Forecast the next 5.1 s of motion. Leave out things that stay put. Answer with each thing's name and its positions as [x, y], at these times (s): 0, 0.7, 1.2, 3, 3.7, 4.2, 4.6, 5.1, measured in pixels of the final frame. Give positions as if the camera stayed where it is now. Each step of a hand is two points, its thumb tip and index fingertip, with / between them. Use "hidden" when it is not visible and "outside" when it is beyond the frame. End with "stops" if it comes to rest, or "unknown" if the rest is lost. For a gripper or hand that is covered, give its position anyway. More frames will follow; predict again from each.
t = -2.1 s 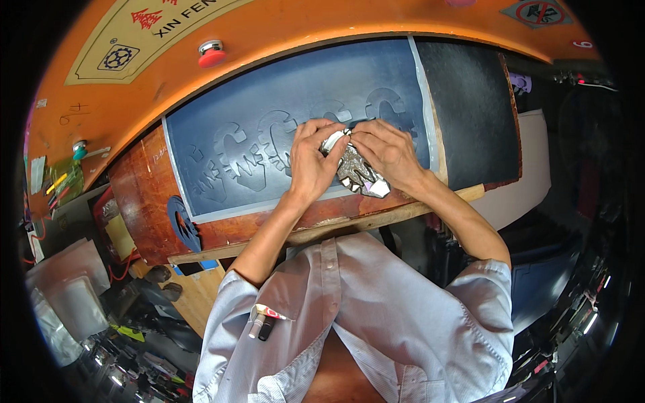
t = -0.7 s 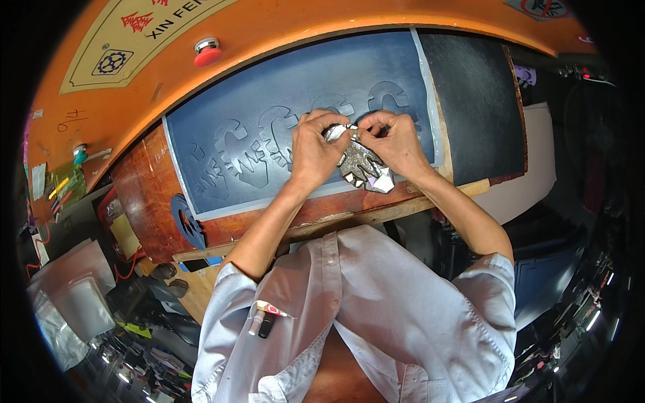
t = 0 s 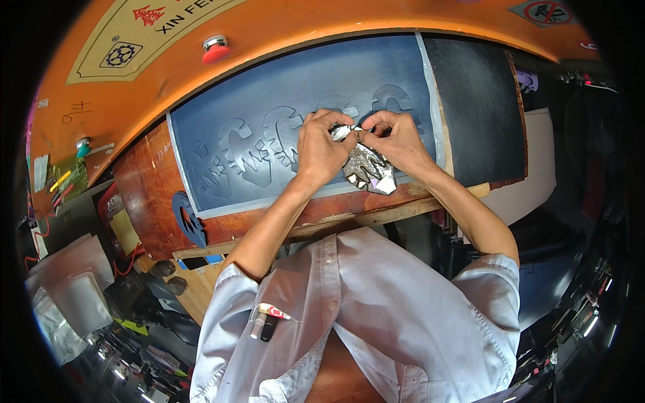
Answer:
metal cutting die: [364, 161] [364, 161] [361, 157] [412, 199] [332, 164] [210, 149] [209, 151] [197, 128]
large blue leather sheet: [300, 121] [300, 121] [300, 121] [300, 121] [295, 138] [286, 143] [286, 143] [282, 119]
wooden sliding cutting board: [307, 146] [307, 146] [307, 146] [307, 146] [307, 146] [307, 146] [307, 146] [288, 124]
left hand: [353, 134]/[349, 123] [352, 134]/[348, 123] [337, 145]/[332, 128] [324, 174]/[329, 175] [334, 234]/[348, 240] [228, 233]/[229, 231] [232, 233]/[232, 232] [213, 196]/[217, 198]
right hand: [361, 136]/[363, 131] [359, 134]/[363, 130] [367, 133]/[371, 120] [453, 194]/[412, 166] [353, 148]/[316, 143] [211, 179]/[212, 136] [214, 178]/[208, 144] [343, 59]/[345, 58]

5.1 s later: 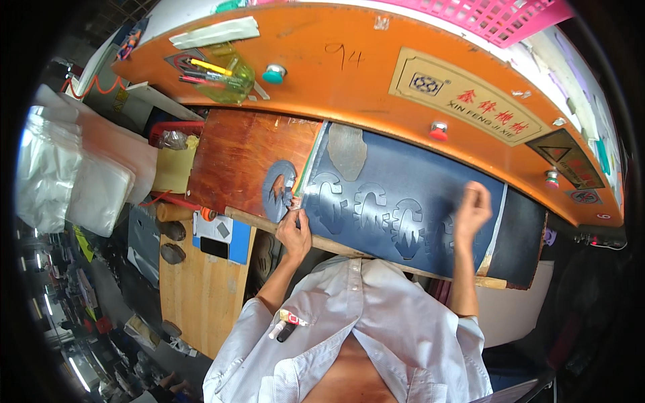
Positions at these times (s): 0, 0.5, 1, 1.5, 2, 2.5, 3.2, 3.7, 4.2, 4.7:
metal cutting die: [347, 151] [347, 151] [347, 151] [347, 151] [347, 151] [347, 151] [343, 200] [396, 204] [372, 187] [389, 144]
large blue leather sheet: [405, 193] [413, 178] [417, 177] [425, 172] [426, 171] [414, 201] [400, 218] [400, 218] [400, 218] [413, 181]
wooden sliding cutting board: [383, 194] [391, 181] [407, 180] [426, 180] [424, 179] [413, 203] [376, 216] [376, 216] [376, 216] [398, 183]
left hand: [303, 211]/[302, 214] [312, 162]/[309, 166] [310, 152]/[308, 153] [305, 146]/[301, 148] [308, 141]/[303, 138] [299, 198]/[293, 185] [307, 206]/[306, 197] [328, 209]/[325, 200] [284, 246]/[284, 237] [307, 173]/[304, 171]
right hand: [471, 184]/[470, 182] [528, 204]/[524, 202] [545, 185]/[537, 189] [507, 212]/[501, 218] [492, 213]/[488, 215] [450, 209]/[460, 208] [334, 209]/[353, 186] [385, 208]/[394, 192] [364, 206]/[382, 182] [536, 185]/[533, 186]

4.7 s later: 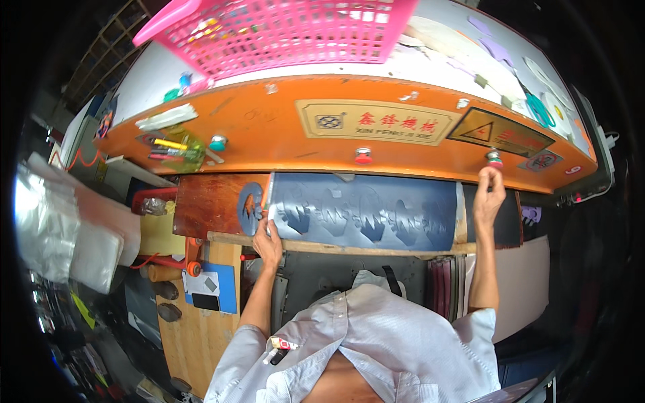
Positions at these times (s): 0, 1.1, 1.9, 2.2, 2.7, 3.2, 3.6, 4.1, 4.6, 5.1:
metal cutting die: [344, 176] [344, 176] [360, 234] [385, 218] [385, 218] [385, 218] [385, 218] [380, 228] [406, 217] [408, 218]
large blue leather sheet: [365, 207] [361, 224] [358, 241] [363, 234] [367, 201] [366, 197] [363, 209] [364, 238] stops
wooden sliding cutting board: [353, 212] [347, 230] [348, 245] [354, 236] [364, 207] [363, 204] [359, 216] [358, 242] stops
left hand: [270, 221]/[268, 220] [275, 245]/[267, 231] [304, 256]/[303, 245] [322, 290]/[323, 288] [320, 218]/[320, 218] [321, 215]/[318, 212] [321, 243]/[320, 239] [349, 231]/[347, 209] [350, 238]/[343, 220] [339, 263]/[340, 257]
right hand: [485, 172]/[483, 174] [447, 236]/[459, 233] [360, 268]/[375, 240] [383, 223]/[400, 205] [474, 194]/[477, 197] [450, 211]/[450, 215] [451, 237]/[450, 243] [356, 245]/[372, 220] [404, 248]/[408, 231] [392, 238]/[408, 216]

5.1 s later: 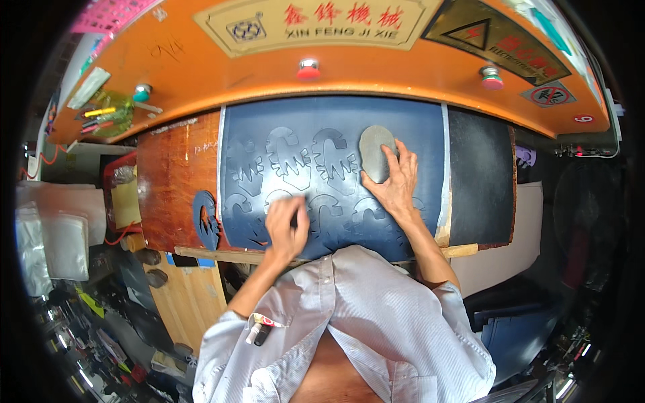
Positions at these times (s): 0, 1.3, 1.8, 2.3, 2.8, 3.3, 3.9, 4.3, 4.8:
metal cutting die: [376, 153] hidden [384, 110] [396, 154] [411, 153] [440, 134] stops
large blue leather sheet: [335, 173] [344, 120] [346, 148] [340, 153] [340, 153] [337, 145] [338, 142] [342, 147] [347, 195]
wooden sliding cutting board: [328, 179] [354, 132] [349, 156] [343, 159] [343, 159] [335, 151] [338, 150] [338, 153] [348, 197]
left hand: [301, 208]/[301, 201] [310, 149]/[305, 150] [304, 192]/[301, 182] [367, 169]/[356, 144] [334, 194]/[338, 181] [314, 197]/[313, 198] [308, 173]/[307, 173] [309, 175]/[307, 174] [365, 203]/[368, 176]
right hand: [366, 174]/[384, 148] [444, 142]/[437, 147] [443, 180]/[450, 179] [390, 177]/[396, 154] [399, 179]/[418, 148] [484, 97]/[482, 107] [439, 173]/[436, 178] [439, 174]/[435, 182] [418, 206]/[448, 192]

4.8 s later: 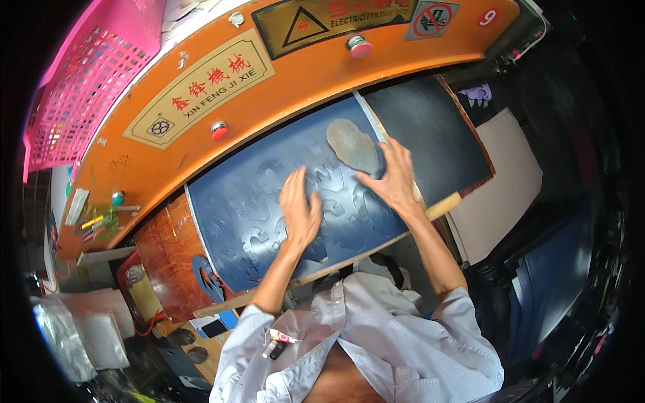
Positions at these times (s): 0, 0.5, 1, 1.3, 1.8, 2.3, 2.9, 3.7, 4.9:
metal cutting die: [352, 145] [408, 166] [447, 170] [443, 176] stops
large blue leather sheet: [292, 191] [292, 191] [292, 191] [310, 206] [310, 204] [309, 209] [308, 202] [307, 205] [299, 211]
bunch of blue leather cutouts: hidden [379, 178] [379, 178] [379, 178] [379, 178] [349, 189] [367, 263] [313, 275] [271, 276]
left hand: [313, 194]/[302, 170] [357, 192]/[339, 172] [342, 192]/[331, 167] [344, 198]/[351, 182] [394, 264]/[404, 240] [312, 169]/[331, 179] [352, 271]/[360, 252] [308, 272]/[319, 260] [275, 281]/[283, 268]
right hand: [363, 174]/[383, 146] [406, 173]/[411, 157] [433, 183]/[451, 166] [410, 231]/[418, 225] [411, 253]/[403, 248] [415, 244]/[396, 246] [373, 259]/[362, 258] [331, 281]/[330, 279] [299, 295]/[299, 286]

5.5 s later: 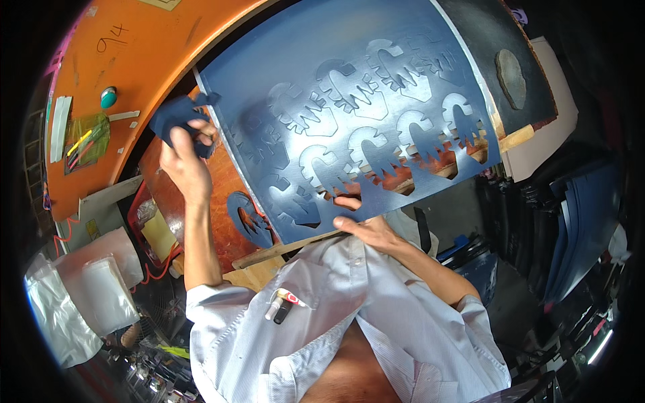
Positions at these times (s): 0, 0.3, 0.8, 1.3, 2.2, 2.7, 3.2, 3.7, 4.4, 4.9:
large blue leather sheet: [348, 106] [343, 106] [355, 107] [385, 109] [369, 90] [381, 93] [370, 84] [377, 79] [355, 88] [343, 94]
bunch of blue leather cutouts: [185, 123] [286, 201] [193, 144] [282, 109] [428, 84] [362, 29] [395, 136] [307, 48] [358, 154] [363, 132]
left hand: [190, 134]/[206, 125] [299, 231]/[304, 201] [168, 140]/[184, 146] [253, 76]/[263, 89] [439, 124]/[458, 101] [342, 1]/[362, 21] [402, 171]/[420, 139] [256, 34]/[286, 35] [373, 182]/[377, 150] [362, 110]/[358, 134]
right hand: [336, 218]/[335, 203] [316, 229]/[314, 225] [349, 225]/[348, 227] [430, 164]/[438, 164] [456, 127]/[449, 129] [470, 130]/[468, 134] [426, 155]/[424, 158] [435, 159]/[438, 159] [393, 168]/[391, 174] [393, 166]/[397, 168]

